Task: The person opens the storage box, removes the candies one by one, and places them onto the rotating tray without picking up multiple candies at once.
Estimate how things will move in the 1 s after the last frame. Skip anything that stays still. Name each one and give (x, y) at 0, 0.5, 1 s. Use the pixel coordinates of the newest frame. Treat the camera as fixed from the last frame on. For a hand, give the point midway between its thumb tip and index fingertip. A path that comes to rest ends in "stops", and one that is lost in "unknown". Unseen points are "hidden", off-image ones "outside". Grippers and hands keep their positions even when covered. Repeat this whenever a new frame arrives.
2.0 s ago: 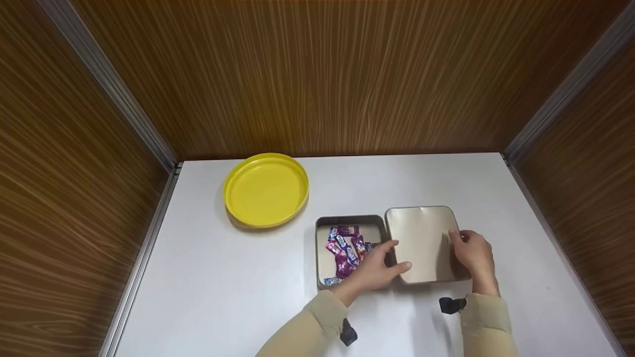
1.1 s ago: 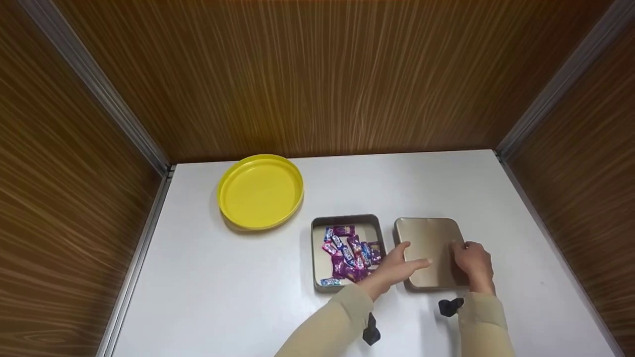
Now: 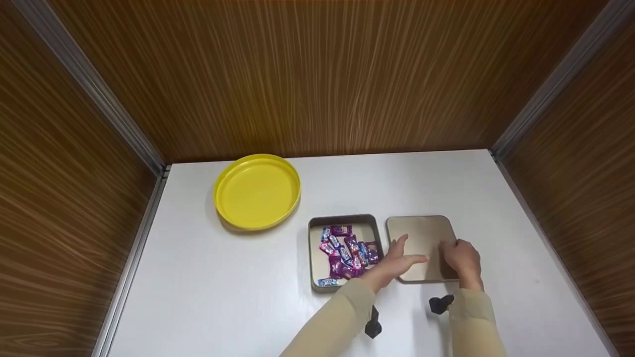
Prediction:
left hand: (422, 243) (419, 236) (385, 225)
right hand: (455, 241) (454, 235) (448, 220)

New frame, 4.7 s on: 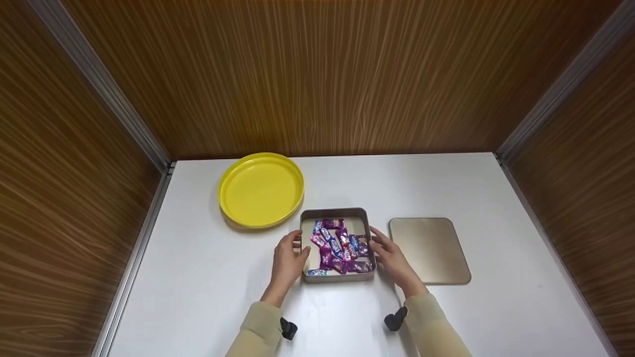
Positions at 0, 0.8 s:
left hand: (313, 236) (329, 242)

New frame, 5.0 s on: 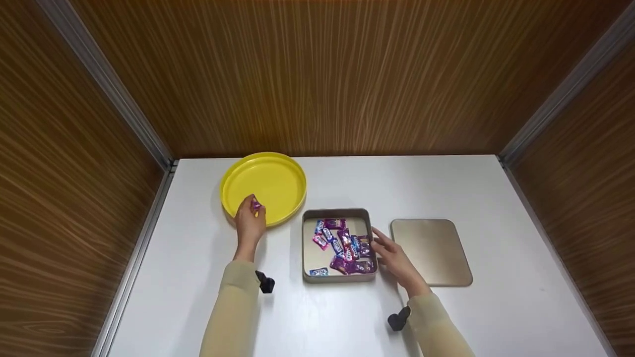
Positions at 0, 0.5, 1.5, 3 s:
left hand: (264, 198) (287, 192) (333, 260) unknown

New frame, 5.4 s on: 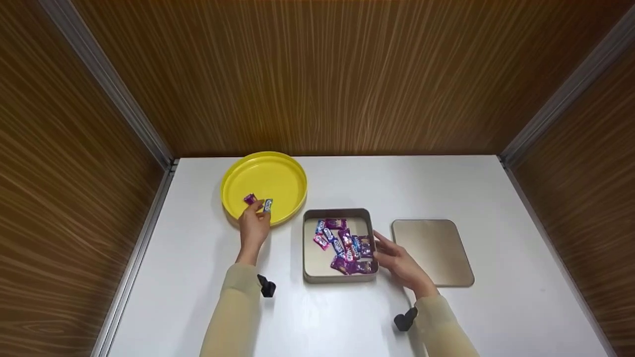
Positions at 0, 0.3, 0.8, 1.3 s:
left hand: (272, 204) (292, 205) (330, 225) (347, 246)

